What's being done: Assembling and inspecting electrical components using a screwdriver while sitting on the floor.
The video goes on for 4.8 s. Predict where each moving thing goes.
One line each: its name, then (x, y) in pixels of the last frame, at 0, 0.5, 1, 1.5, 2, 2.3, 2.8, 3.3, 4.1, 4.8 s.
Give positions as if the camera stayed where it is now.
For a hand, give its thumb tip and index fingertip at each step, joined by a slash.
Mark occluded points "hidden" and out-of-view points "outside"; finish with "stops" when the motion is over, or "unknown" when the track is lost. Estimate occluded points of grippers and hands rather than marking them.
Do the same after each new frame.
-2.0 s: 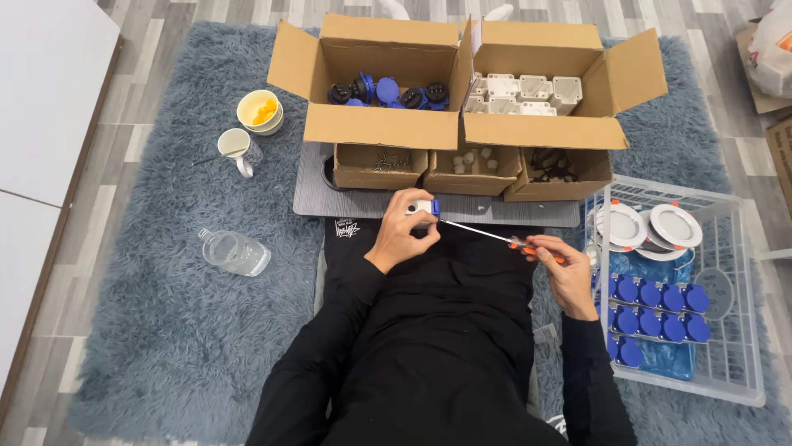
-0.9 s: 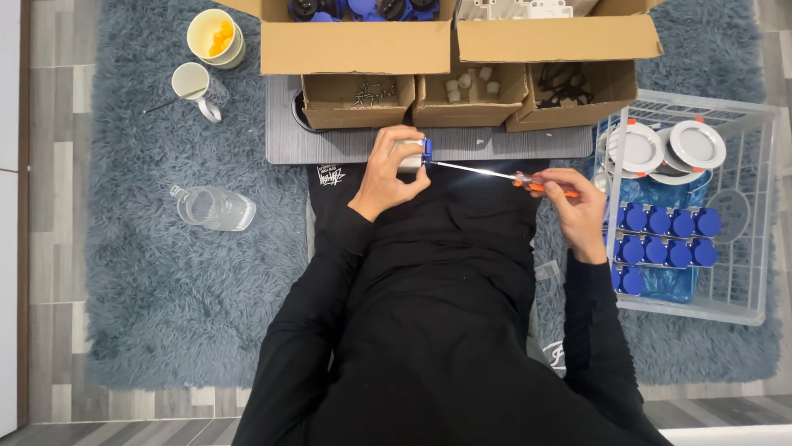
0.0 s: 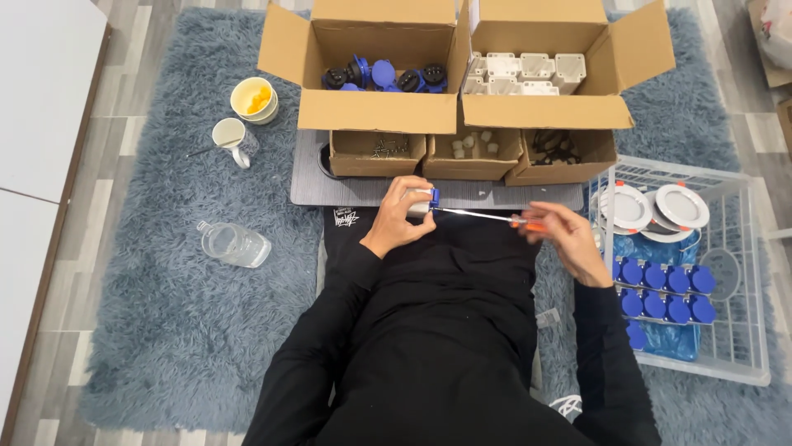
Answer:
orange-handled screwdriver: (505, 219) (511, 222) (512, 221) (513, 225) (513, 221) (542, 212) (565, 217) (569, 216) (549, 222) (547, 215)
left hand: (431, 210)/(431, 199) (433, 211)/(431, 201) (433, 206)/(434, 207) (440, 208)/(441, 205) (442, 211)/(439, 201) (442, 217)/(442, 208) (459, 242)/(462, 233) (462, 236)/(466, 220) (436, 181)/(450, 168) (445, 226)/(439, 189)
right hand: (542, 215)/(531, 203) (538, 232)/(539, 222) (538, 237)/(541, 228) (540, 238)/(542, 229) (546, 233)/(545, 226) (585, 223)/(582, 216) (605, 231)/(606, 222) (609, 233)/(610, 222) (598, 238)/(598, 227) (592, 234)/(593, 222)

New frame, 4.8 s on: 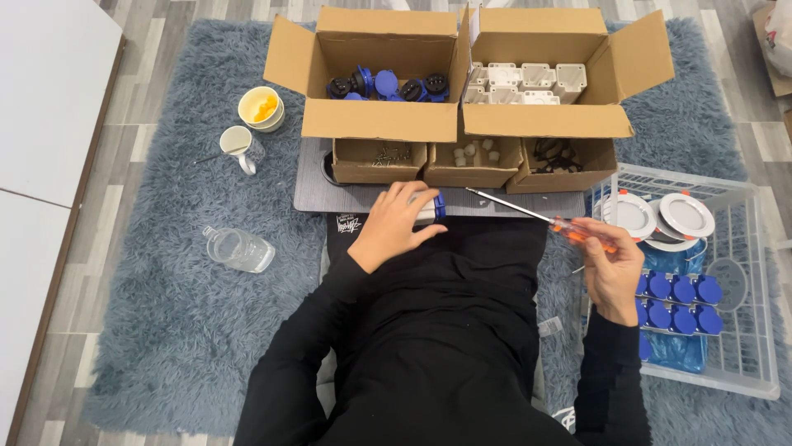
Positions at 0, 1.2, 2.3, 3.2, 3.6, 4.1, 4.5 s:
orange-handled screwdriver: (544, 218) (509, 226) (508, 233) stops
left hand: (442, 229)/(436, 192) (440, 228)/(435, 215) stops
right hand: (589, 237)/(590, 225) (557, 228)/(550, 222) (554, 232)/(548, 227) (545, 227)/(527, 232) (535, 241)/(531, 232) (536, 231)/(528, 231) (529, 243)/(528, 234)

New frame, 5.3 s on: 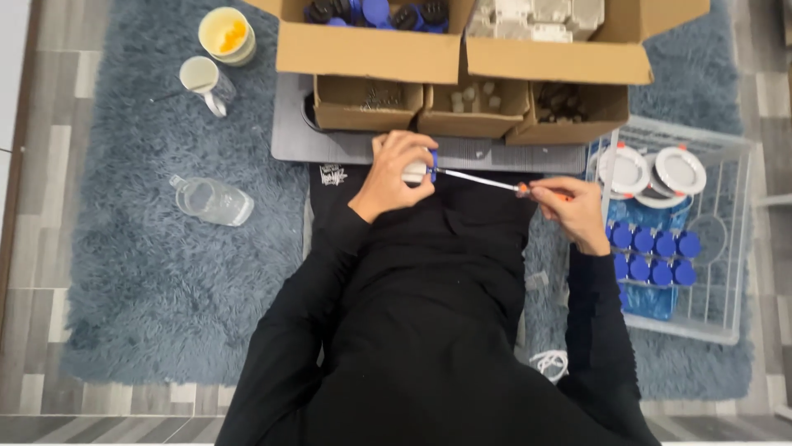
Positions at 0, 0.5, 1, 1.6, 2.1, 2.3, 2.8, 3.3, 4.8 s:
left hand: (431, 179)/(429, 168) (429, 176)/(430, 164) (428, 175)/(429, 163) (429, 176)/(428, 164) (434, 171)/(432, 163) (441, 169)/(433, 161) (447, 166)/(442, 161) (387, 98)/(369, 102) (462, 236)/(435, 238)
right hand: (533, 189)/(530, 181) (531, 190)/(531, 181) (530, 193)/(529, 185) (518, 205)/(522, 187) (525, 213)/(532, 197) (526, 214)/(533, 200) (524, 210)/(531, 196) (528, 205)/(533, 193) (524, 203)/(522, 192)

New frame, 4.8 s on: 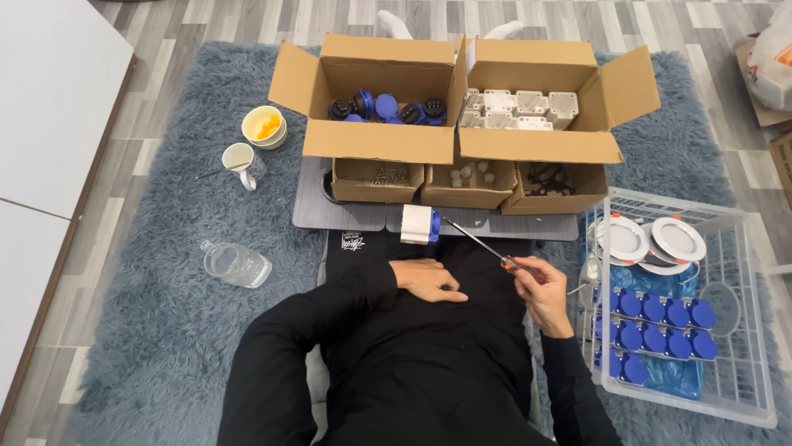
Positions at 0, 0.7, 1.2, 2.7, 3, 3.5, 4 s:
left hand: (462, 299)/(437, 301) (433, 289)/(445, 286) (434, 291)/(442, 284) (438, 286)/(446, 279) (440, 285)/(437, 279) (440, 286)/(438, 276) (452, 271)/(439, 256)

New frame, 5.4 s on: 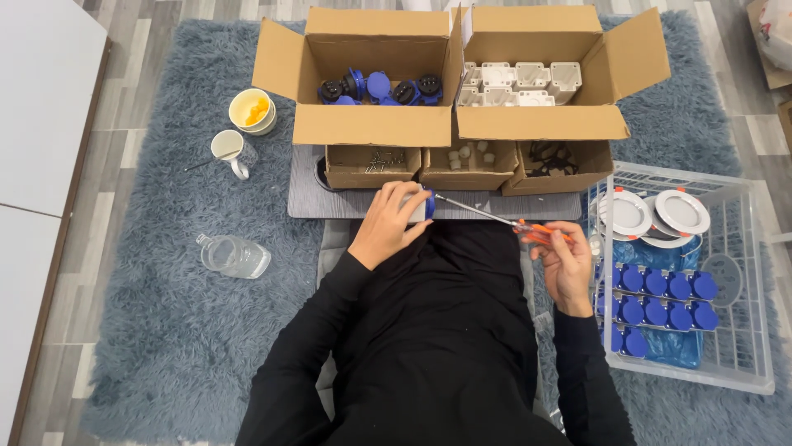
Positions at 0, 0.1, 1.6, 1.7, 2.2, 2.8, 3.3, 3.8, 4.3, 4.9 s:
left hand: (428, 221)/(431, 192) (429, 221)/(431, 194) (425, 217)/(427, 208) stops
right hand: (559, 232)/(551, 225) (558, 232)/(550, 224) (550, 232)/(542, 226) (550, 232)/(542, 226) (549, 232)/(542, 226) (541, 237)/(540, 228) (540, 223)/(526, 225) (536, 226)/(524, 224) (539, 232)/(531, 227) (532, 238)/(534, 230)

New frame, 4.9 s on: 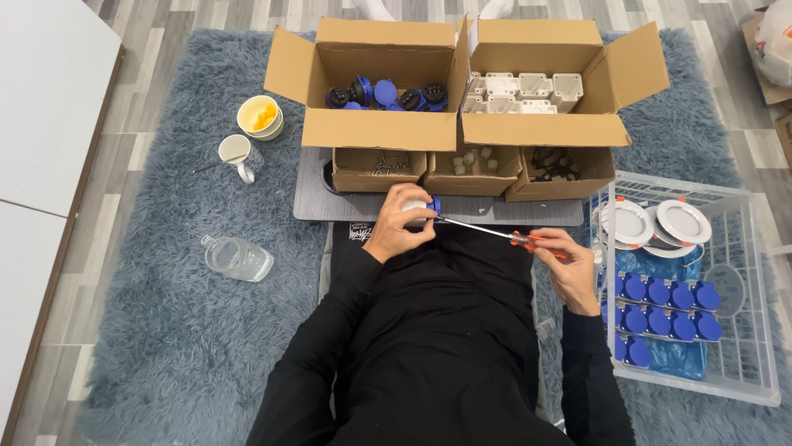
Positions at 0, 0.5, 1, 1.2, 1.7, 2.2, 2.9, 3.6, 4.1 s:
left hand: (431, 218)/(435, 216) (436, 216)/(437, 213) (397, 172)/(398, 174) (390, 172)/(389, 174) (429, 225)/(430, 191) (430, 232)/(432, 216) (430, 223)/(434, 214) stops
right hand: (534, 247)/(536, 239) (541, 250)/(543, 244) (546, 248)/(547, 242) (548, 247)/(548, 241) (554, 241)/(552, 227) (558, 238)/(553, 229) (550, 238)/(546, 231) (547, 236)/(543, 230) (537, 239)/(538, 234)

